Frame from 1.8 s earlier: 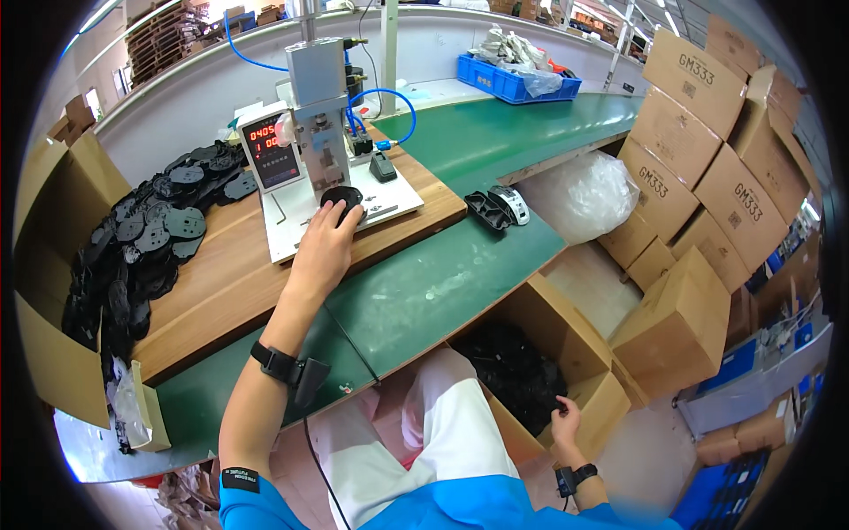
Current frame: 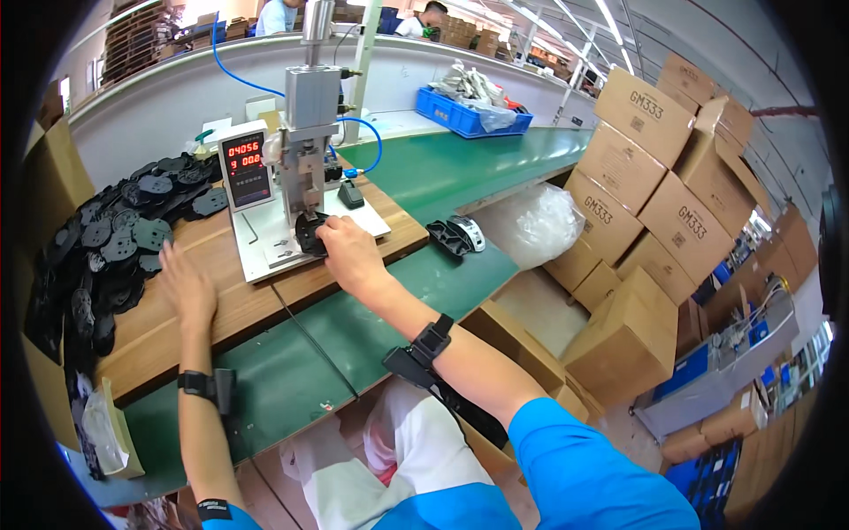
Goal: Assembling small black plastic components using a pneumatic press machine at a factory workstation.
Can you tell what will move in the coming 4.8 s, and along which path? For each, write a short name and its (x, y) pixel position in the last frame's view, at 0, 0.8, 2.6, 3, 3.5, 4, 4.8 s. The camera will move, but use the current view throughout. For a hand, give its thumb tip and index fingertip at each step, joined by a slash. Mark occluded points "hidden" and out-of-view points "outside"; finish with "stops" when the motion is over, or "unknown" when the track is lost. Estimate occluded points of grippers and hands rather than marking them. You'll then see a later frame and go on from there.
bunch of black plastic parts: hidden hidden (180, 280) (178, 281) (173, 280) (155, 293) (155, 293)
left hand: (197, 271)/(175, 246) (154, 297)/(133, 282) (172, 282)/(155, 270) (162, 281)/(150, 266) (143, 272)/(145, 263) (129, 275)/(133, 271) (258, 295)/(251, 285)

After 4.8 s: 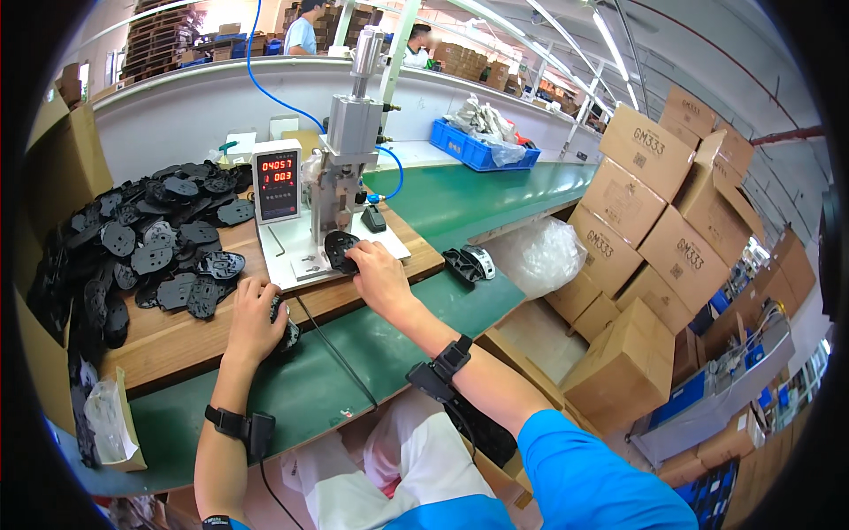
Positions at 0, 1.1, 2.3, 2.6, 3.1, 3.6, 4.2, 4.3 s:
black oval plastic part: (342, 250) (343, 249) (502, 435) (505, 452) (494, 445) hidden hidden hidden
black oval plastic part: (283, 327) (263, 285) (337, 246) stops
left hand: (281, 304)/(276, 294) (267, 306)/(262, 286) (333, 270)/(347, 250) (336, 271)/(351, 250) (335, 273)/(347, 254) (337, 273)/(345, 246) (337, 276)/(341, 237) (340, 277)/(342, 237)
right hand: (362, 269)/(351, 257) (361, 271)/(352, 256) (498, 441)/(500, 431) (501, 455)/(504, 449) (487, 449)/(493, 443) (468, 412)/(462, 405) (364, 287)/(356, 256) (358, 282)/(350, 257)

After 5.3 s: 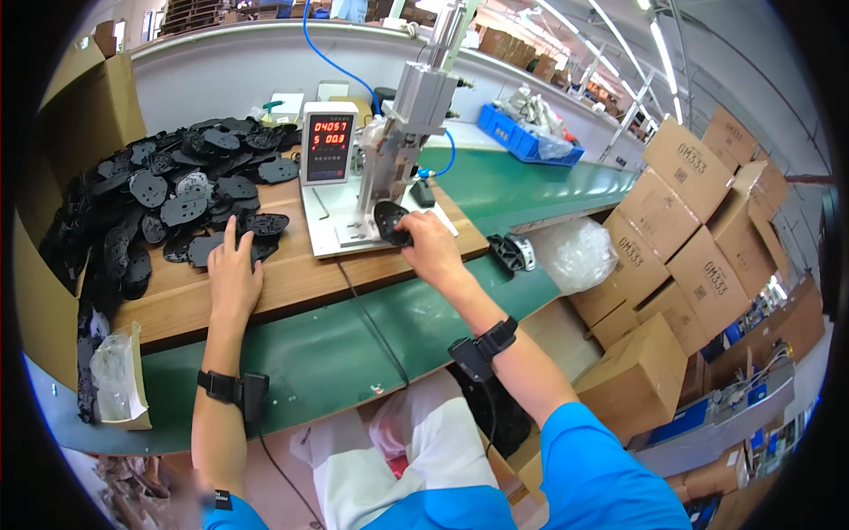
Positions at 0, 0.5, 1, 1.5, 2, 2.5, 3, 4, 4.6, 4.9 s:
black oval plastic part: (391, 223) (390, 222) (387, 221) (481, 397) (523, 438) (516, 433) (506, 420) hidden hidden hidden
black oval plastic part: hidden (237, 235) (313, 236) (355, 248) (381, 219) (388, 218) (392, 219) (387, 217) (392, 226) (390, 223)
left hand: (252, 262)/(244, 234) (254, 231)/(230, 235) (294, 262)/(309, 224) (342, 282)/(365, 262) (373, 247)/(394, 227) (377, 247)/(399, 227) (382, 243)/(399, 221) (384, 246)/(387, 220) (362, 255)/(376, 209) (247, 254)/(241, 219)
right hand: (408, 246)/(400, 231) (407, 245)/(399, 230) (407, 240)/(399, 226) (487, 409)/(497, 400) (516, 439)/(521, 434) (511, 433)/(515, 428) (498, 423)/(503, 416) (404, 253)/(395, 212) (408, 244)/(401, 227) (409, 245)/(401, 228)

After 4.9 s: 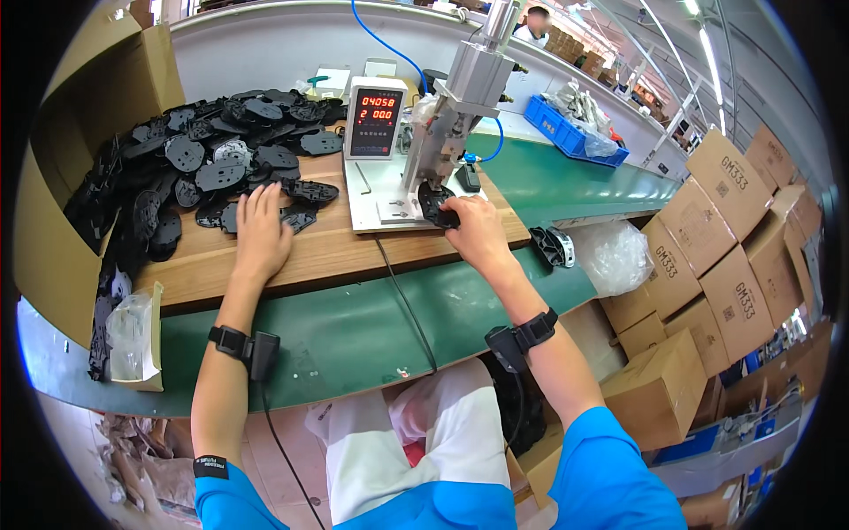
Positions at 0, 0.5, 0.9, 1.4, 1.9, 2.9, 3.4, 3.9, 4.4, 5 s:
black oval plastic part: (436, 204) (439, 203) (436, 203) (440, 203) (436, 204) (466, 246) (537, 430) (524, 443) (515, 435) hidden
black oval plastic part: (312, 192) (309, 179) (304, 177) (295, 182) (273, 190) (328, 198) (419, 200) (429, 197) (430, 202) (434, 202)
left hand: (286, 222)/(283, 186) (295, 227)/(293, 203) (288, 227)/(288, 210) (290, 227)/(294, 208) (282, 223)/(283, 206) (322, 231)/(338, 206) (408, 233)/(434, 211) (421, 226)/(442, 208) (429, 232)/(442, 198) (429, 228)/(438, 203)
right hand: (454, 228)/(447, 210) (456, 228)/(449, 209) (456, 228)/(449, 210) (457, 228)/(451, 211) (453, 229)/(448, 212) (484, 269)/(481, 251) (531, 431)/(536, 421) (521, 443)/(526, 436) (508, 436)/(519, 427) (513, 413)/(515, 402)

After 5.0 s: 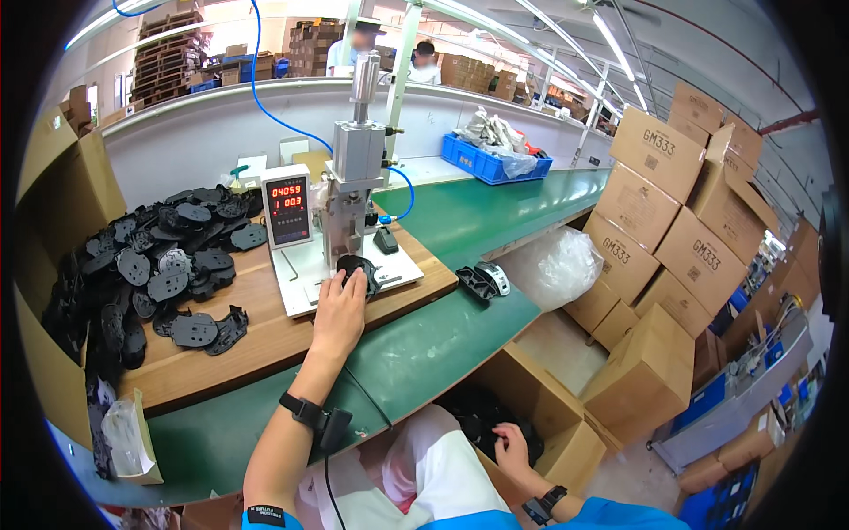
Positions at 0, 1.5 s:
left hand: (356, 298)/(358, 273) (295, 304)/(286, 268)
right hand: (498, 441)/(496, 431) (372, 291)/(365, 281)

